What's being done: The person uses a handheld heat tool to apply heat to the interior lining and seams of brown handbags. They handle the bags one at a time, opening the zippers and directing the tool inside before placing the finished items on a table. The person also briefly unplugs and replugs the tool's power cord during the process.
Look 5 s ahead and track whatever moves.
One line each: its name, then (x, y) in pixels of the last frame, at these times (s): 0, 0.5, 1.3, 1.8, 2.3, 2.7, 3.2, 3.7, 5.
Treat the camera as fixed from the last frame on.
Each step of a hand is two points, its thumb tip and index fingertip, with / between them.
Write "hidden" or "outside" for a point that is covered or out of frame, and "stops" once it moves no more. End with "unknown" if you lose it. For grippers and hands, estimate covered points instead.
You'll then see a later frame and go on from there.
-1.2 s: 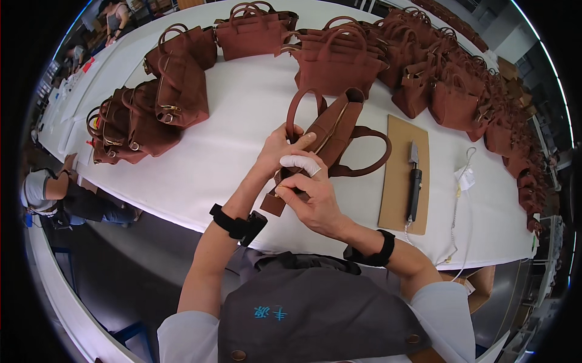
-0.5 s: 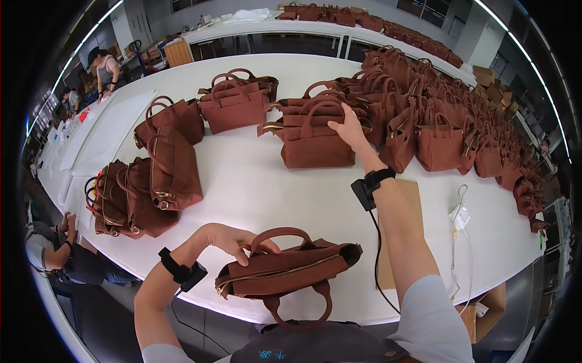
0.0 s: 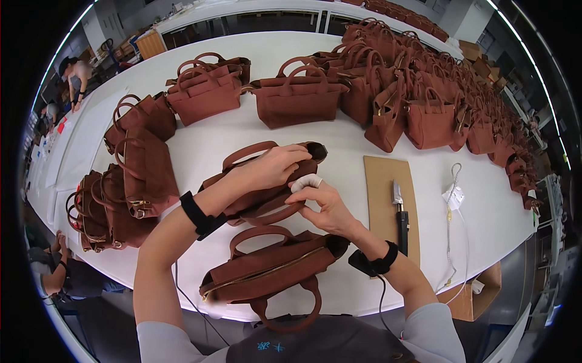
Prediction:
brown leather handbag: (264, 189) (266, 184) (259, 182) (265, 190) (288, 206) stops
brown leather handbag: (298, 101) (298, 101) (298, 101) (298, 101) (298, 101) (301, 98) (293, 120) (264, 146) (301, 149)
left hand: (295, 164)/(307, 157) (298, 166)/(298, 158) (288, 173)/(295, 166) (272, 182)/(275, 175) (201, 235)/(205, 231) (268, 112)/(272, 96) (277, 124)/(285, 121) (313, 132)/(312, 128) (216, 170)/(228, 164)
right hand: (301, 205)/(293, 201) (317, 166)/(312, 158) (307, 173)/(301, 168) (317, 175)/(313, 169) (365, 180)/(359, 175) (343, 92)/(346, 86) (330, 116)/(332, 111) (316, 141)/(317, 135) (359, 140)/(355, 133)

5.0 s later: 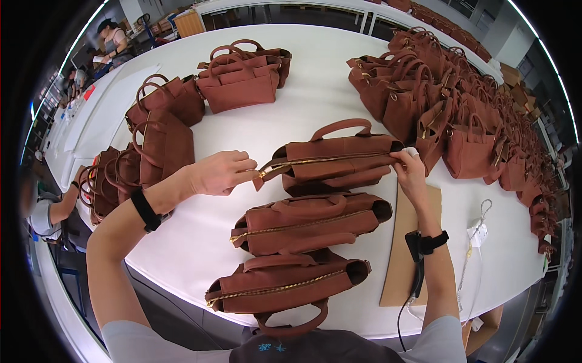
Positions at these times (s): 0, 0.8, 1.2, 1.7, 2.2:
brown leather handbag: (286, 285) (286, 285) (286, 285) (286, 285) (299, 231)
brown leather handbag: (309, 223) (309, 223) (309, 223) (309, 223) (317, 180)
brown leather handbag: (335, 163) (332, 161) (332, 161) (332, 161) (339, 135)
brown leather handbag: (238, 85) (253, 93) (289, 112) (290, 118) (290, 118)
left hand: (238, 173)/(253, 169) (266, 105)/(260, 102) (289, 113)/(288, 107) (213, 252)/(234, 206) (266, 253)/(263, 251)
right hand: (397, 161)/(395, 154) (388, 118)/(381, 108) (319, 99)/(319, 87) (411, 263)/(409, 248) (341, 245)/(355, 228)

